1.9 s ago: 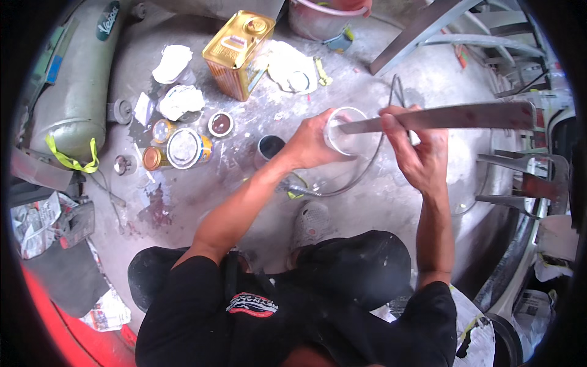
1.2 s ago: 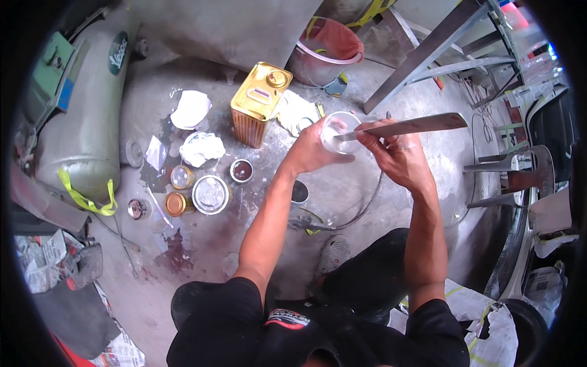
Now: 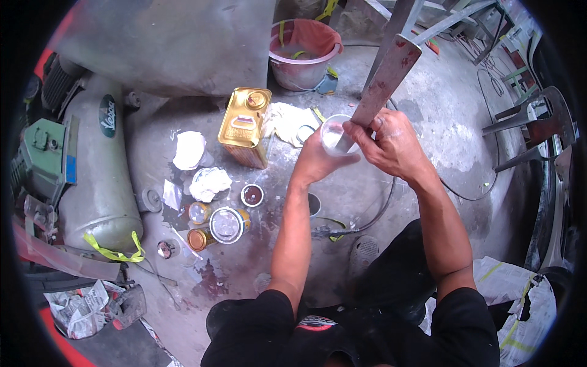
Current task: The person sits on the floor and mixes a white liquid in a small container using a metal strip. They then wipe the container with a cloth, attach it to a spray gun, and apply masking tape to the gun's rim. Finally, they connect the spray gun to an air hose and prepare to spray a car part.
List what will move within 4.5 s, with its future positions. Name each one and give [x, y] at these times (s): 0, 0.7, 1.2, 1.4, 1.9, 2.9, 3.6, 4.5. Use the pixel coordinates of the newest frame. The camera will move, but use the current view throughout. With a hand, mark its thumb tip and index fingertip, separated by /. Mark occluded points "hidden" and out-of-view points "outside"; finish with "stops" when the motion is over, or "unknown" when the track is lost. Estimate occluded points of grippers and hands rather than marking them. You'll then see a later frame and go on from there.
right hand: [349, 130]/[351, 128] [344, 126]/[347, 127] [346, 118]/[353, 120] [338, 122]/[340, 124] [339, 128]/[340, 127] [339, 126]/[341, 123] stops

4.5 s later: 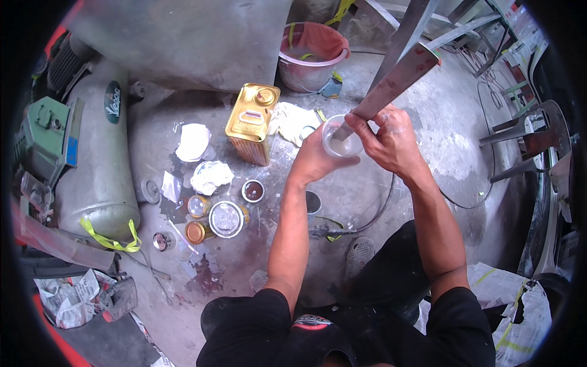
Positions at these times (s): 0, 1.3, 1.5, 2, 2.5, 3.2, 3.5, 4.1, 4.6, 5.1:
clear plastic mixing cup: [342, 137] [340, 134] [337, 133] [330, 131] [332, 134] [334, 135] [336, 134] [324, 138] [332, 134] [339, 133]
long red-stained metal strip: [386, 91] [384, 88] [399, 89] [413, 86] [383, 113] [380, 97] [381, 96] [358, 85] [375, 83] [377, 88]
left hand: [357, 159]/[346, 130] [356, 160]/[343, 127] [357, 157]/[339, 125] [347, 155]/[330, 129] [350, 157]/[340, 128] [353, 158]/[341, 127] [353, 158]/[342, 126] [350, 155]/[339, 131] [352, 156]/[339, 126] [355, 157]/[342, 125]
right hand: [350, 122]/[353, 121] [351, 117]/[353, 120] [385, 85]/[377, 96] [412, 76]/[401, 88] [341, 136]/[338, 128] [341, 130]/[341, 125] [340, 129]/[341, 125] [340, 122]/[341, 123] [346, 112]/[349, 110] [349, 115]/[350, 112]

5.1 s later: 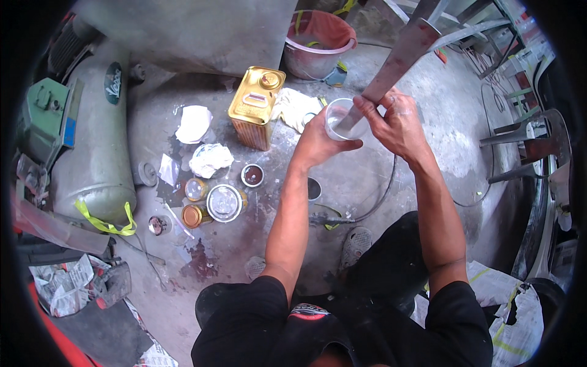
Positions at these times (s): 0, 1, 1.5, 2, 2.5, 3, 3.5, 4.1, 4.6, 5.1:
long red-stained metal strip: [387, 77] [391, 79] [397, 76] [394, 76] [390, 74] [391, 78] [397, 76] [426, 77] [403, 100] [398, 85]
right hand: [357, 102]/[358, 99] [354, 106]/[355, 103] [358, 101]/[357, 100] [358, 101]/[359, 97] [355, 103]/[356, 101] [352, 107]/[353, 104] [358, 101]/[360, 97] [403, 76]/[396, 80] [358, 117]/[355, 110] [355, 111]/[355, 107]

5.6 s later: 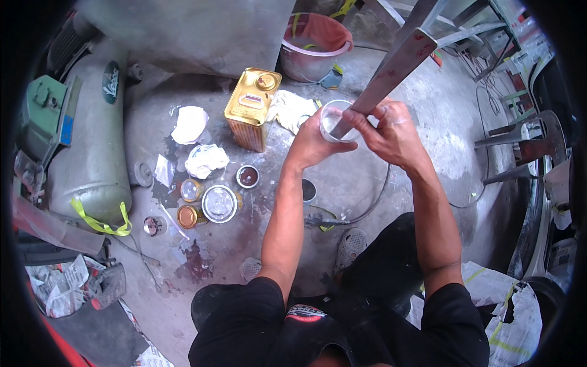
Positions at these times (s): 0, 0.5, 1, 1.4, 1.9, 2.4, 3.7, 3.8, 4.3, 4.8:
clear plastic mixing cup: [340, 121] [339, 120] [333, 116] [325, 114] [332, 121] [340, 124] [343, 124] [342, 124] [340, 122] [339, 120]
long red-stained metal strip: [385, 82] [393, 87] [412, 80] [420, 78] [395, 103] [384, 87] [388, 77] stops
left hand: [356, 147]/[344, 114] [355, 146]/[343, 114] [351, 139]/[334, 111] [344, 136]/[325, 112] [349, 147]/[339, 116] [356, 151]/[347, 119] [356, 152]/[345, 117] stops
right hand: [349, 117]/[348, 113] [352, 111]/[351, 108] [397, 75]/[388, 81] [411, 71]/[402, 75] [354, 123]/[351, 114] [348, 118]/[347, 112] [352, 107]/[355, 105] stops

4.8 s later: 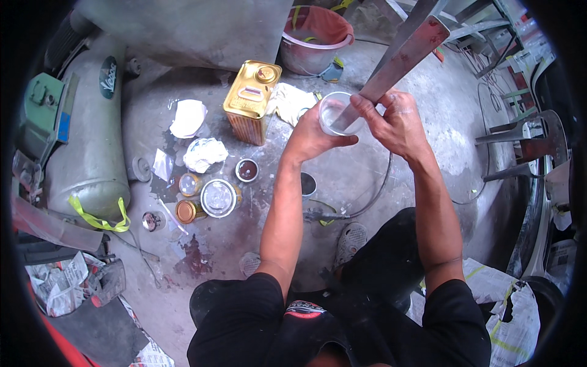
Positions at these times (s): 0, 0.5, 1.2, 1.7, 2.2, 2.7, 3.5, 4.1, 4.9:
long red-stained metal strip: [392, 72] [393, 78] [391, 71] [392, 76] [395, 75] [393, 71] [393, 76] [410, 76] [396, 86]
right hand: [356, 101]/[356, 97] [355, 100]/[355, 99] [357, 100]/[356, 97] [353, 101]/[353, 98] [354, 102]/[354, 98] [355, 102]/[356, 99] [353, 100]/[352, 97] [400, 68]/[389, 78] [352, 109]/[351, 103]

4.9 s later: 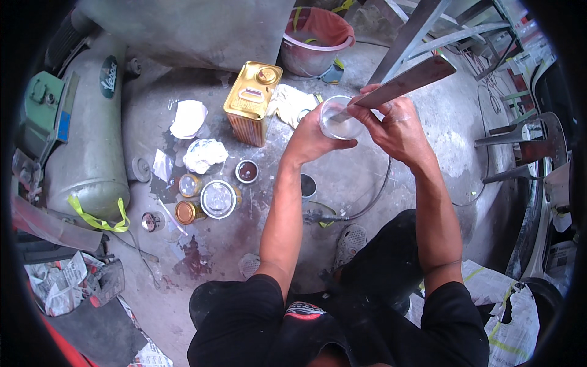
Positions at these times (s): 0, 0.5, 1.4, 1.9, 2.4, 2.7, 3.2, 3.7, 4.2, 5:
long red-stained metal strip: [395, 88] [388, 80] [388, 78] [388, 77] [389, 76] stops

